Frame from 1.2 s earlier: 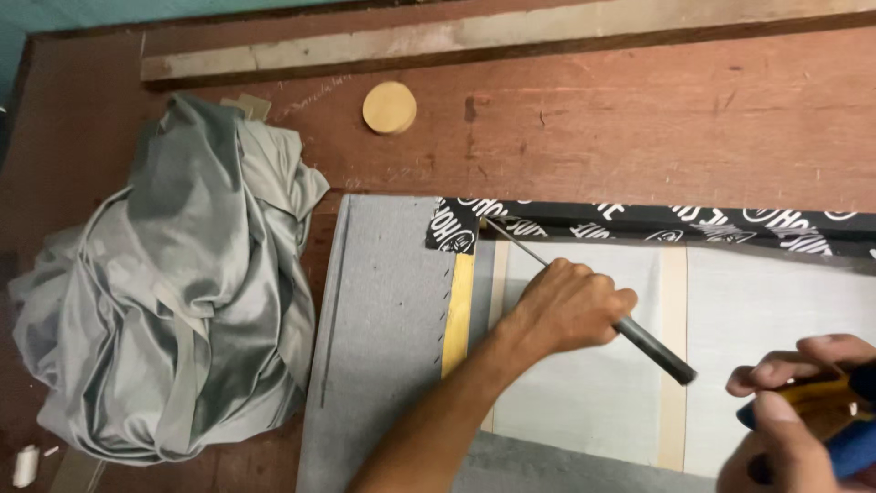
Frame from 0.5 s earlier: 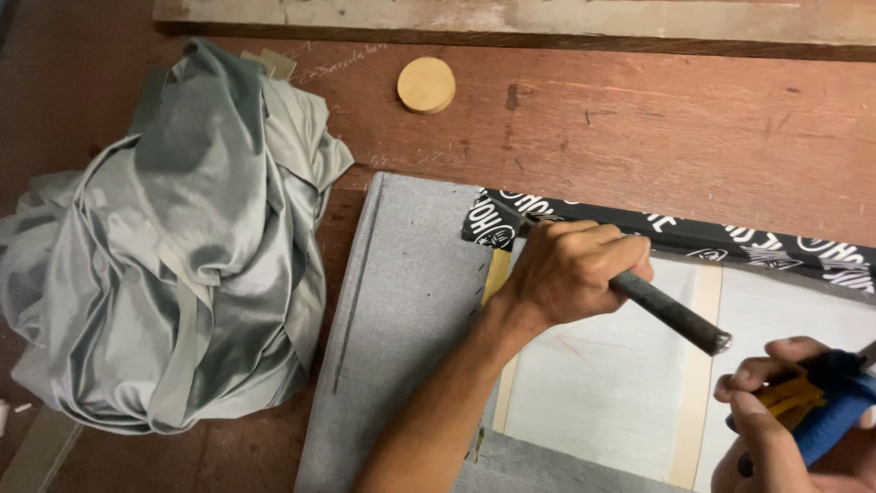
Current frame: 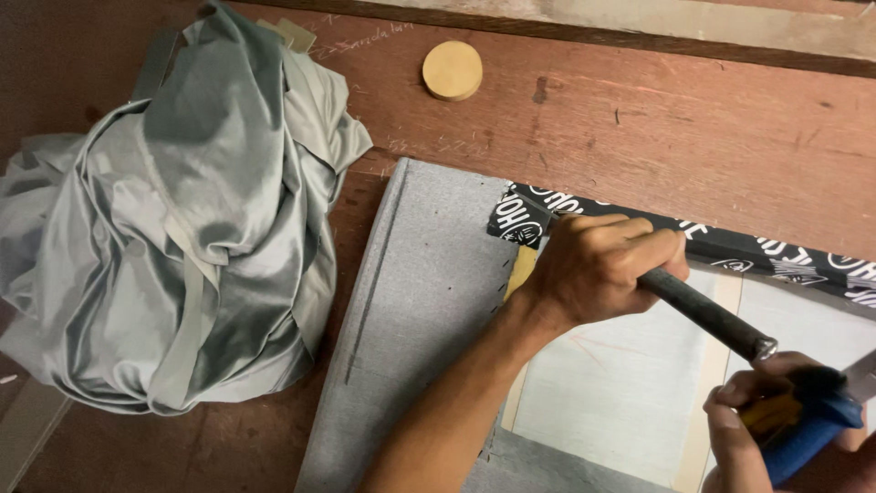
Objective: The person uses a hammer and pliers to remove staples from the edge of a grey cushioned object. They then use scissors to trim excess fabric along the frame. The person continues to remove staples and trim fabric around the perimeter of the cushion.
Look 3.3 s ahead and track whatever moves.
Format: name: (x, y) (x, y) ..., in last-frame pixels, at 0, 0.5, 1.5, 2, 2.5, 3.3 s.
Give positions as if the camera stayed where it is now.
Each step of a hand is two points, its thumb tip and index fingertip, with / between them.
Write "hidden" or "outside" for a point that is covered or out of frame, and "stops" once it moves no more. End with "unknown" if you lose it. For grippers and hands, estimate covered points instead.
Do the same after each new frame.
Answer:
black-handled staple remover tool: (660, 282) (659, 282) (645, 249) (671, 221) (638, 275) (389, 199)
scissors with blue and yellow handles: (808, 418) (805, 414) hidden hidden hidden (638, 270)
left hand: (684, 259)/(657, 269) (686, 259)/(657, 269) (672, 224)/(646, 237) (685, 214)/(670, 208) (638, 279)/(634, 283) (415, 192)/(404, 170)
right hand: (709, 399)/(766, 384) (706, 395)/(767, 382) (764, 414)/(813, 396) (781, 375)/(835, 341) (823, 390)/outside (648, 300)/(627, 274)

